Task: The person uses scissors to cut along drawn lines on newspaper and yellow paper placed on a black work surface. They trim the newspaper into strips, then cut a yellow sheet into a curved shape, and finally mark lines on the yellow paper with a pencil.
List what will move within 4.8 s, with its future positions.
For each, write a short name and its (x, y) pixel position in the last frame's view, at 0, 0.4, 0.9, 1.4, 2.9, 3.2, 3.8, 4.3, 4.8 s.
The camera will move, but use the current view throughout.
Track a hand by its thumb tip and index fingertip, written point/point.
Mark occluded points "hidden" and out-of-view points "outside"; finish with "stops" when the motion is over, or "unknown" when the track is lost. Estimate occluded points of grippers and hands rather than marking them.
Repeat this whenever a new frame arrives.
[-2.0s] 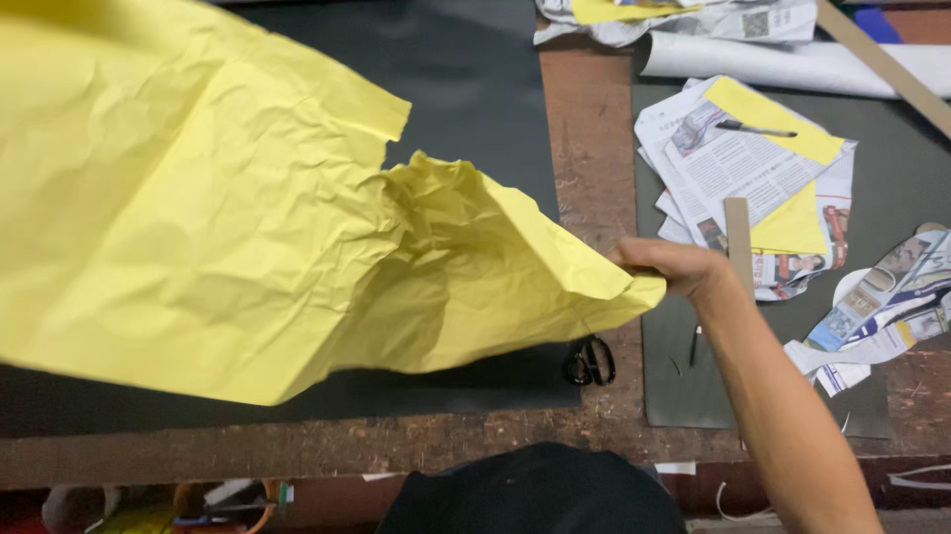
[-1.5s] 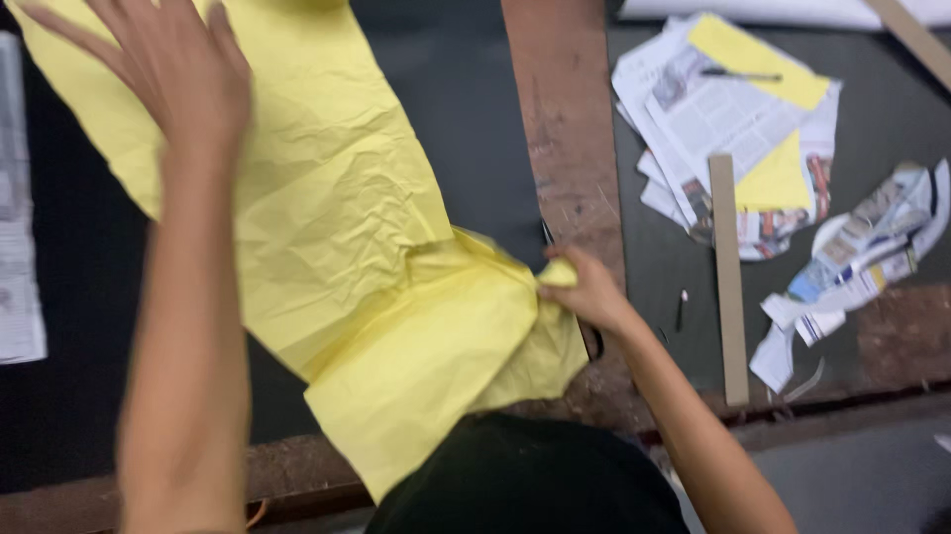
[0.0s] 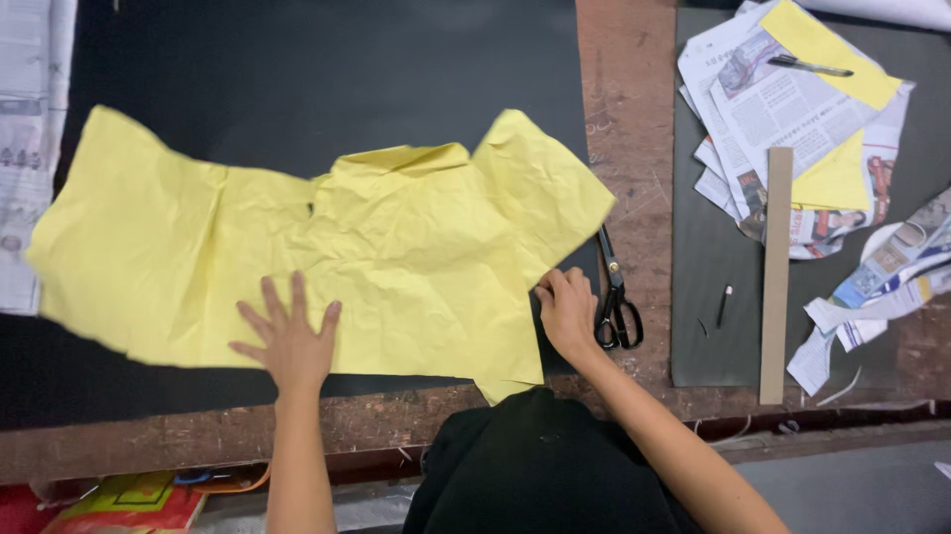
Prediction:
large crumpled yellow paper: (334, 267) (378, 288) (396, 285) (404, 258) (270, 324) (121, 408) hidden hidden hidden
left hand: (335, 306)/(292, 276) (329, 294)/(339, 286) (382, 317)/(362, 300) (356, 323)/(361, 303) (269, 370)/(232, 343) (151, 395)/(119, 395) outside (327, 330)/(335, 286) (523, 215)/(509, 175)
right hand: (538, 293)/(544, 285) (496, 277)/(537, 240) (410, 273)/(393, 280) (431, 292)/(420, 239) (277, 312)/(278, 306) (259, 300)/(263, 281) (341, 270)/(336, 262) (351, 298)/(338, 285) (550, 282)/(537, 278)

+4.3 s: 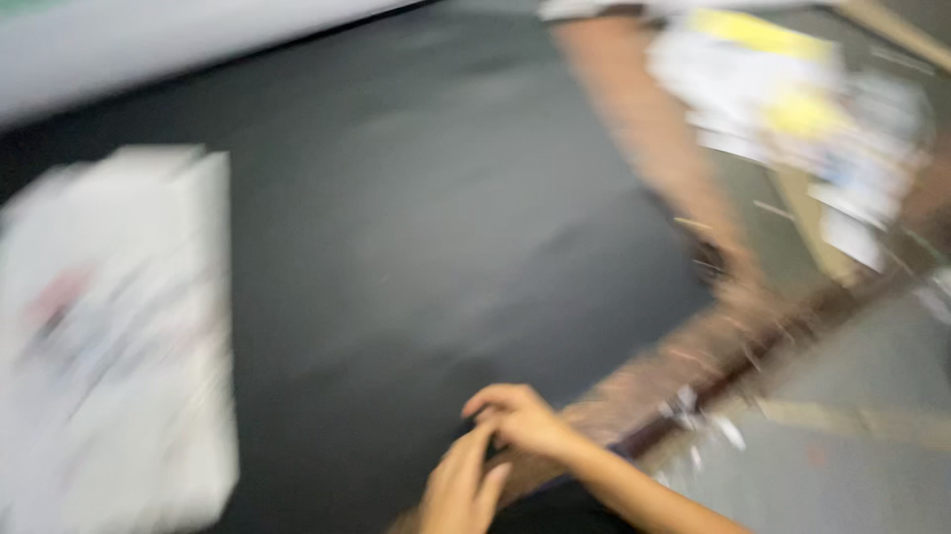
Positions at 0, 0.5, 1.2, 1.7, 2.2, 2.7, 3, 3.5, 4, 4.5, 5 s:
half-yellow, half-newspaper pattern sheet: (802, 114) (802, 114) (802, 114) (802, 114) (801, 184) (802, 189) (787, 214) (849, 148) (718, 224) (569, 363) (567, 392)
short brown cardboard ruler: (810, 223) (810, 223) (859, 253) (899, 229) (900, 239) stops
black pen: (792, 87) (792, 87) (792, 87) (792, 87) (824, 99) (752, 79) stops
newspaper piece with narrow yellow band: (743, 74) (743, 74) (743, 74) (743, 74) (845, 113) (817, 116) (795, 135) stops
left hand: (501, 466)/(489, 419) (605, 282)/(579, 252) (662, 283)/(645, 257) (657, 285)/(641, 259) (674, 289)/(656, 260) (688, 293)/(666, 263) (690, 298)/(670, 270) (714, 291)/(695, 252) (725, 270)/(701, 256) (581, 412)/(547, 409) (501, 484)/(480, 472)
right hand: (488, 424)/(469, 416) (665, 331)/(648, 333) (869, 221)/(908, 196) (900, 201)/(928, 195) (907, 138)/(912, 147) (939, 117)/(897, 120) (808, 207)/(832, 191) outside outside (690, 447)/(654, 410) (642, 352)/(630, 346)

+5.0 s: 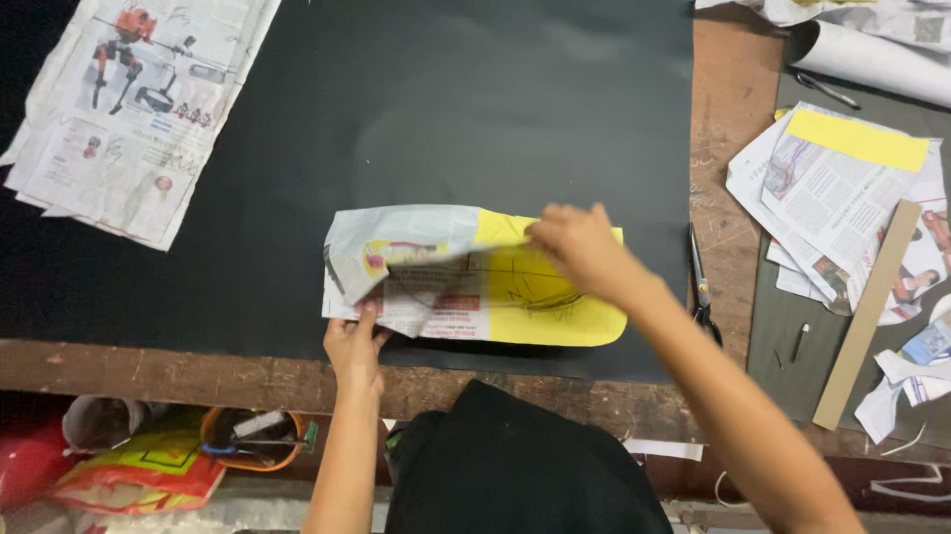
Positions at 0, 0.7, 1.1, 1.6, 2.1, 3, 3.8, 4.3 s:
half-yellow, half-newspaper pattern sheet: (475, 277) (438, 186) (453, 212) (479, 211) (493, 213) (463, 201) (438, 194) (446, 194)
left hand: (369, 299)/(361, 287) (398, 385)/(388, 388) (455, 250)/(465, 212) (489, 286)/(492, 243) (507, 242)/(507, 208) (364, 286)/(328, 268) (475, 258)/(472, 222) (487, 261)/(493, 225)
right hand: (537, 246)/(530, 237) (457, 189)/(459, 155) (567, 317)/(615, 304) (593, 276)/(622, 267) (571, 287)/(597, 266) (561, 248)/(565, 216) (564, 303)/(606, 286) (534, 307)/(554, 276)

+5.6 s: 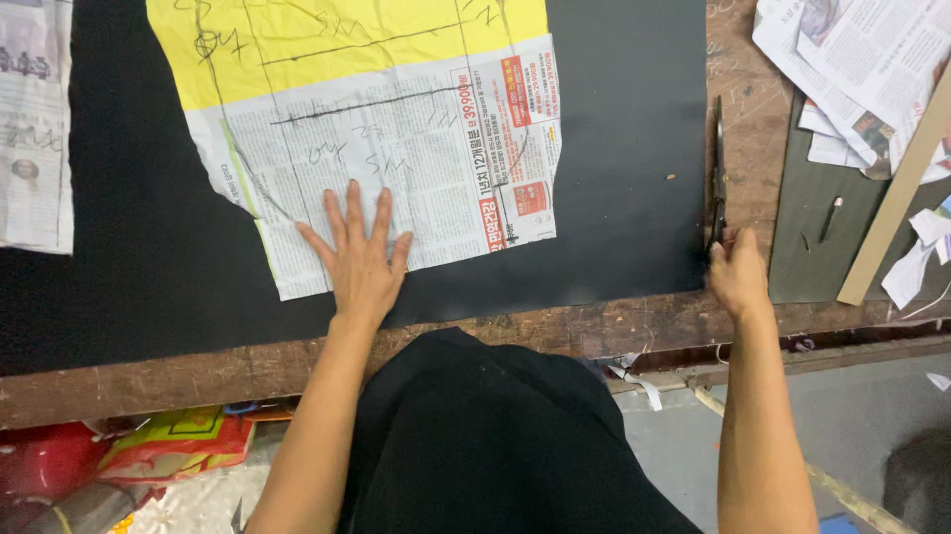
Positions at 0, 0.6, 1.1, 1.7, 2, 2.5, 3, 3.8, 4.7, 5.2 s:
black tailor's scissors: (718, 193) (661, 291) (565, 308) (547, 289) (541, 284) (533, 269) (529, 240) (523, 203) (511, 155) (503, 120)
left hand: (412, 235)/(387, 190) (468, 269)/(465, 229) (494, 235)/(495, 199) (486, 231)/(487, 201) (485, 229)/(488, 199) (479, 228)/(484, 198) (479, 230)/(486, 201) (471, 137)/(461, 95) (464, 133)/(459, 94) (461, 132)/(456, 94)
right hand: (713, 243)/(726, 235) (671, 348)/(639, 331) (583, 380)/(559, 369) (553, 361)/(538, 348) (549, 353)/(534, 339) (542, 335)/(530, 321) (539, 318)/(527, 306) (534, 283)/(524, 276) (525, 245)/(517, 236) (516, 217)/(511, 221)

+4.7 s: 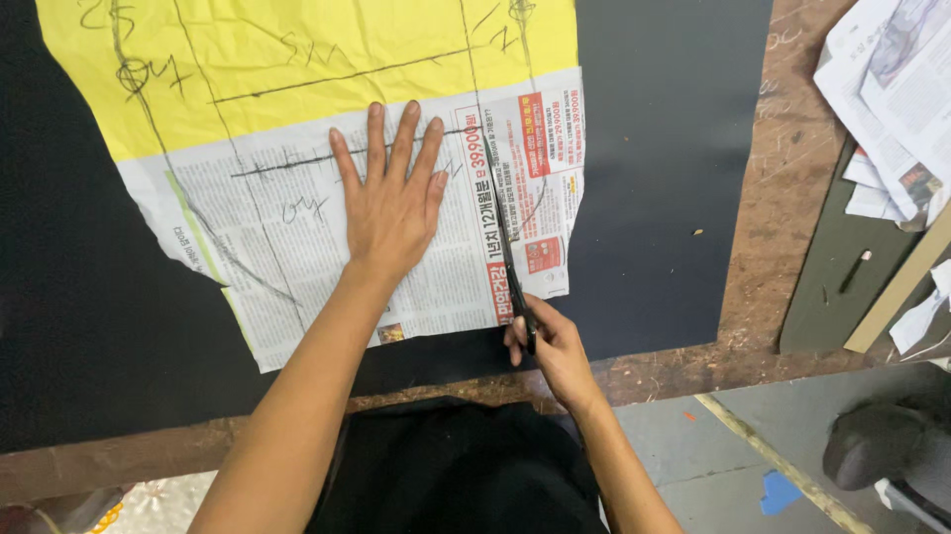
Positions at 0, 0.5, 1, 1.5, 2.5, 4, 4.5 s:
half-yellow, half-newspaper pattern sheet: (334, 133) (334, 133) (334, 133) (334, 133) (334, 133) (334, 133) (317, 112)
black tailor's scissors: (508, 255) (503, 211) (496, 195) (495, 180) (474, 65) outside (620, 178)
left hand: (446, 174)/(439, 119) (441, 173)/(434, 120) (441, 164)/(432, 111) (408, 31)/outside outside outside (467, 77)/outside
right hand: (517, 318)/(507, 290) (507, 282)/(501, 273) (501, 254)/(497, 235) (501, 240)/(497, 222) (481, 137)/(472, 129) outside/(444, 2) (607, 245)/(594, 229)

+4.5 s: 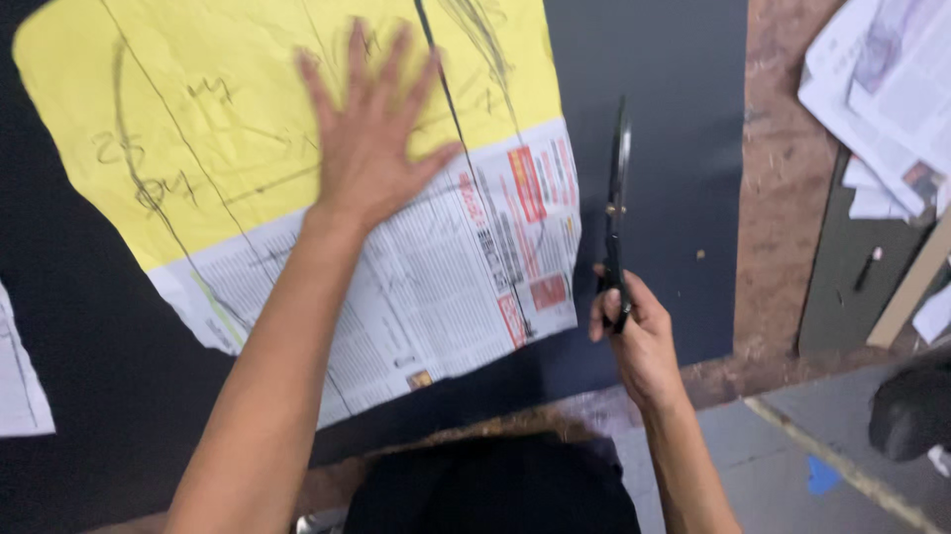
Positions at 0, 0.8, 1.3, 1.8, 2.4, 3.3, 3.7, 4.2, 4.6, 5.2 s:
half-yellow, half-newspaper pattern sheet: (319, 185) (264, 201) stops
narrow yellow and newspaper strip: (516, 133) (523, 154) (538, 169) stops
black tailor's scissors: (615, 223) (622, 334) (708, 194) (681, 205) stops
short black pencil with white tip: (866, 268) (866, 268) (866, 268) (866, 268) (743, 238) (520, 184) (533, 192) (537, 190) (529, 222) (549, 256)
left hand: (460, 152)/(434, 52) (552, 258)/(540, 190) (584, 274)/(580, 211) (546, 251)/(543, 201) (510, 240)/(487, 145) (511, 230)/(495, 138) (510, 229)/(494, 135) (508, 232)/(504, 141) (505, 248)/(500, 139) (465, 238)/(430, 173)
right hand: (612, 287)/(597, 269) (613, 399)/(598, 372) (687, 257)/(711, 234) (841, 230)/(882, 217) (709, 224)/(708, 206) (523, 192)/(516, 174) (532, 196)/(525, 179) (537, 196)/(530, 180) (533, 226)/(526, 212) (547, 270)/(540, 238)

